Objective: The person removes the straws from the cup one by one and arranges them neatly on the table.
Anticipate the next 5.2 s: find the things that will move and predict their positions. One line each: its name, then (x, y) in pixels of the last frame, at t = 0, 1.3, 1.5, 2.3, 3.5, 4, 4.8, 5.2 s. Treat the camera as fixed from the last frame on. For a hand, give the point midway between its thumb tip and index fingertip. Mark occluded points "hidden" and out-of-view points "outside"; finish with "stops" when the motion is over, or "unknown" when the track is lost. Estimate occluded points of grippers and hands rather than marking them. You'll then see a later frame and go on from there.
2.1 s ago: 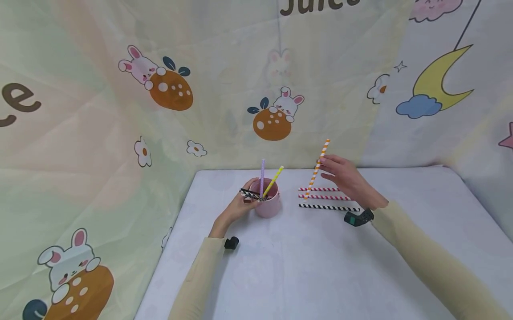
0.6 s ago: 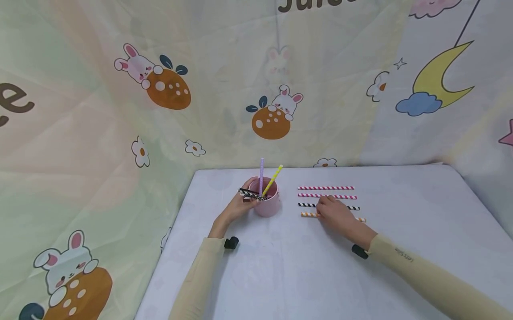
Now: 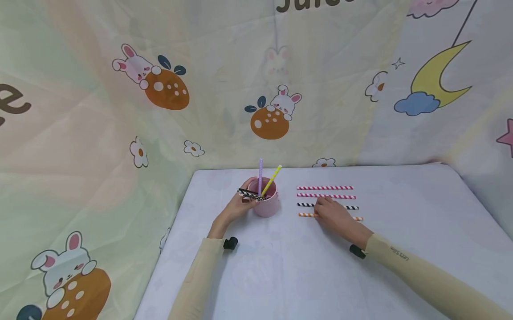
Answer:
right hand: (320, 218) (311, 208) (310, 206) (293, 189) (273, 181) stops

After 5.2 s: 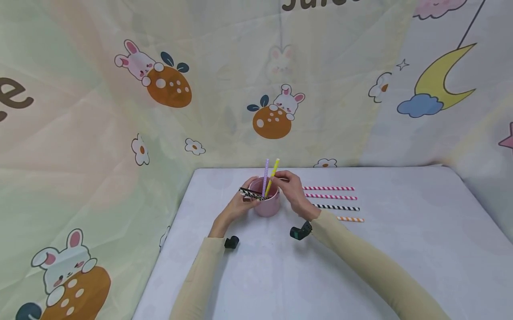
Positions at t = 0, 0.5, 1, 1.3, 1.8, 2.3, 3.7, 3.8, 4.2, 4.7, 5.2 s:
yellow straw: (272, 179) (278, 174) (284, 165) (288, 162) (296, 163) (310, 179) (334, 231) stops
right hand: (274, 177) (283, 168) (290, 158) (292, 156) (301, 157) (312, 176) (324, 231) stops

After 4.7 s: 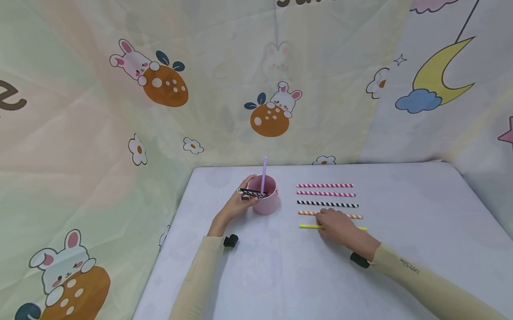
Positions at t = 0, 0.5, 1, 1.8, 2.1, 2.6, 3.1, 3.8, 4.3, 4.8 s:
right hand: (322, 230) (320, 230) (315, 224) (300, 196) (291, 182) (279, 169) (266, 174) (264, 174) (266, 173) (270, 165)

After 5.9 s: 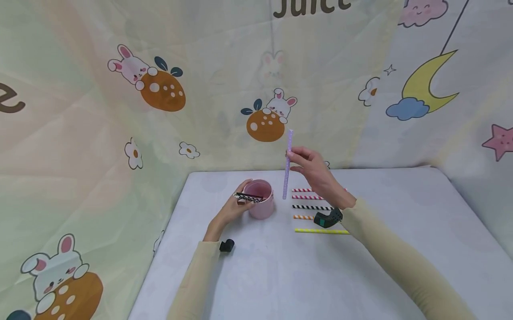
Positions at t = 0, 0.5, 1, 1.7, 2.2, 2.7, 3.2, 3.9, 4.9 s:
lavender straw: (288, 164) (306, 188) (322, 214) (330, 244) stops
right hand: (288, 154) (302, 182) (313, 210) (318, 245) (319, 249) (319, 248) (319, 248) (311, 239) (271, 201)

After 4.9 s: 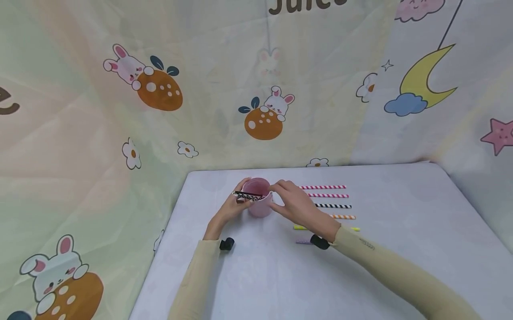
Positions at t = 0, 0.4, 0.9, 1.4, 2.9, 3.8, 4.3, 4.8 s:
black straw with thin white stripes: hidden hidden (257, 198) (256, 198) (257, 189) (269, 175) (293, 165) (334, 161)
right hand: (269, 199) (259, 199) (256, 201) (257, 202) (256, 192) (272, 175) (297, 166) (335, 163)

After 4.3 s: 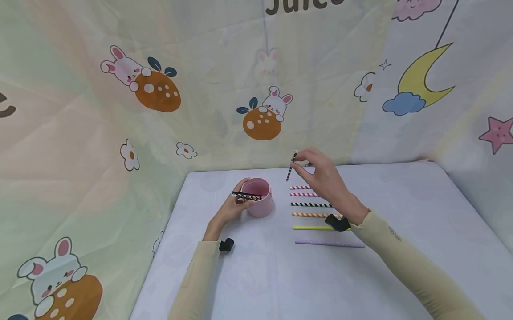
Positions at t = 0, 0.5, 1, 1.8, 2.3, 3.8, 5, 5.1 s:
black straw with thin white stripes: (292, 165) (332, 161) (363, 176) (378, 186) stops
right hand: (295, 166) (333, 163) (356, 174) (369, 184) (370, 184) (371, 186) (343, 179) (339, 178)

